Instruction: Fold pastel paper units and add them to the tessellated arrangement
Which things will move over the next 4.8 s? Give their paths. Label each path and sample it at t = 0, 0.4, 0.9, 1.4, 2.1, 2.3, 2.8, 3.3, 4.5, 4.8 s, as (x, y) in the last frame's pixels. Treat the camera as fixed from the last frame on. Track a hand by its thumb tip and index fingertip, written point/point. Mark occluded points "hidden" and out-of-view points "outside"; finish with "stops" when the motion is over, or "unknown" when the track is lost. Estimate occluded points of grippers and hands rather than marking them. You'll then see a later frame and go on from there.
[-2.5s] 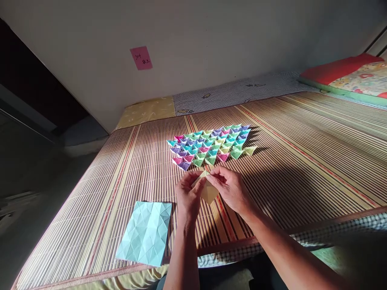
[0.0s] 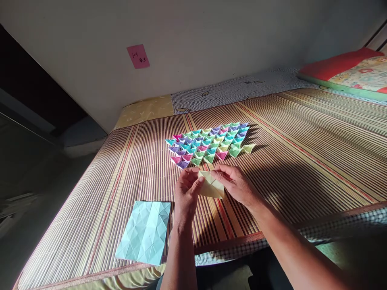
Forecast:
pale yellow origami paper: (211, 184) (211, 185) (209, 185) (207, 185) (207, 185) (208, 185) (212, 191) (212, 191) (208, 171) (204, 174)
left hand: (206, 176)/(200, 174) (204, 175)/(201, 179) (203, 174)/(200, 176) (202, 174)/(199, 176) (203, 174)/(195, 169) (204, 175)/(201, 176) (206, 179)/(203, 183) (205, 180)/(202, 184) (208, 177)/(200, 175) (206, 178)/(200, 178)
right hand: (209, 172)/(212, 180) (209, 171)/(211, 180) (208, 173)/(212, 182) (207, 175)/(214, 184) (205, 180)/(218, 187) (206, 180)/(217, 187) (209, 174)/(224, 186) (209, 175)/(222, 185) (210, 173)/(212, 178) (207, 175)/(208, 179)

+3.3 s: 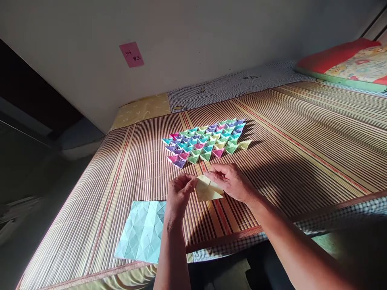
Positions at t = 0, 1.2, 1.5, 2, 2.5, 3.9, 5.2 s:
pale yellow origami paper: (208, 188) (203, 169) (200, 173) (196, 171) (197, 170) (197, 173) (198, 176)
left hand: (201, 178)/(198, 182) (202, 175)/(196, 174) (201, 176)/(196, 176) (197, 173)/(196, 172) (201, 173)/(196, 175) (201, 173)/(199, 177) (202, 175)/(200, 179)
right hand: (204, 173)/(218, 183) (206, 171)/(207, 177) (202, 173)/(203, 177) (199, 173)/(203, 177) (201, 172)/(207, 180) (202, 173)/(208, 181) (204, 172)/(204, 175)

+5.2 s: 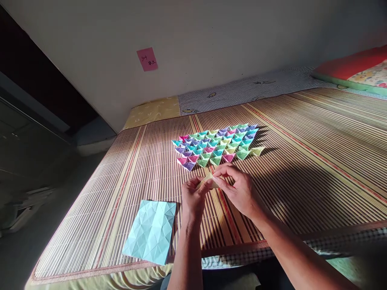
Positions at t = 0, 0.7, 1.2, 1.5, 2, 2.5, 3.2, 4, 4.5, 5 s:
left hand: (213, 179)/(210, 183) (217, 182)/(213, 186) (218, 184)/(213, 187) (218, 184)/(215, 187) (219, 183)/(215, 189) (218, 183)/(214, 189) (211, 178)/(208, 183) (211, 180)/(207, 184) (206, 177)/(201, 183) (203, 176)/(199, 180)
right hand: (215, 176)/(215, 179) (215, 177)/(216, 181) (216, 178)/(216, 181) (215, 178)/(215, 180) (216, 179)/(217, 181) (215, 178)/(216, 179) (210, 182)/(213, 187) (209, 179)/(209, 181) (207, 187)/(214, 195) (208, 182)/(211, 184)

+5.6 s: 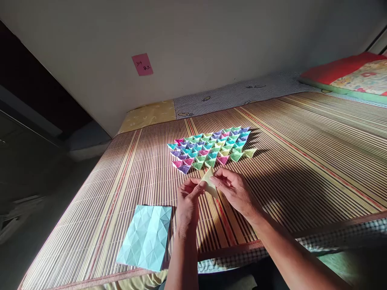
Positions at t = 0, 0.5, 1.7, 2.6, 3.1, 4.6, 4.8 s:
pale yellow origami paper: (209, 182) (216, 187) (203, 176) (208, 176) (209, 178) (212, 181) (212, 182)
left hand: (206, 181)/(205, 185) (211, 184)/(210, 188) (205, 179)/(202, 174) (208, 180)/(207, 175) (209, 179)/(210, 176) (216, 181)/(213, 181) (217, 182)/(214, 183)
right hand: (209, 179)/(215, 185) (219, 169)/(221, 180) (211, 179)/(206, 180) (214, 176)/(214, 179) (217, 175)/(217, 179) stops

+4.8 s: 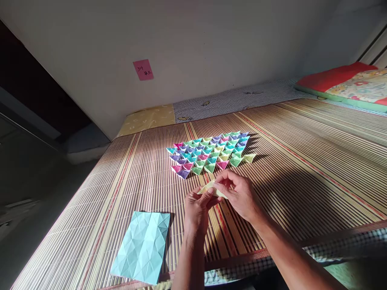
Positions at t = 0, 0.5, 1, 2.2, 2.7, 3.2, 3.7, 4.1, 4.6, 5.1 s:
pale yellow origami paper: (212, 188) (213, 191) (215, 192) (202, 186) (211, 191) (208, 194) (209, 186) (209, 188) (208, 190) (203, 185)
left hand: (217, 188)/(213, 189) (221, 190)/(216, 191) (214, 187)/(218, 195) (206, 187)/(203, 188) (210, 187)/(208, 194) (199, 182)/(201, 191) (205, 185)/(206, 187) (203, 183)/(207, 186) (211, 185)/(214, 184) (206, 184)/(205, 175)
right hand: (215, 182)/(217, 185) (215, 181)/(217, 186) (214, 181)/(218, 191) (213, 182)/(220, 193) (210, 184)/(215, 189) (208, 188)/(216, 196) (215, 180)/(215, 188) (212, 181)/(215, 191) (210, 185)/(212, 190) (207, 189)/(210, 183)

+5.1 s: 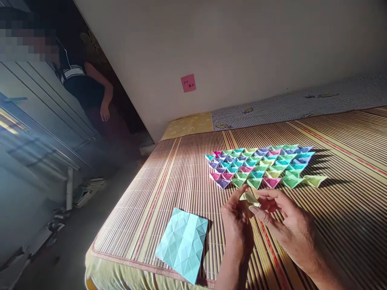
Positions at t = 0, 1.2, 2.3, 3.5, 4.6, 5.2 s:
pale yellow origami paper: (249, 198) (254, 196) (257, 201) (262, 206) (250, 200) (250, 201)
left hand: (253, 198)/(251, 187) (244, 194)/(242, 190) (255, 199)/(247, 199) (260, 201)/(252, 201) (245, 195)/(239, 201) (242, 200)/(246, 195)
right hand: (254, 203)/(258, 197) (270, 198)/(262, 194) (260, 198)/(257, 193) (263, 196)/(262, 201) (263, 207)/(250, 200) (262, 205)/(251, 199)

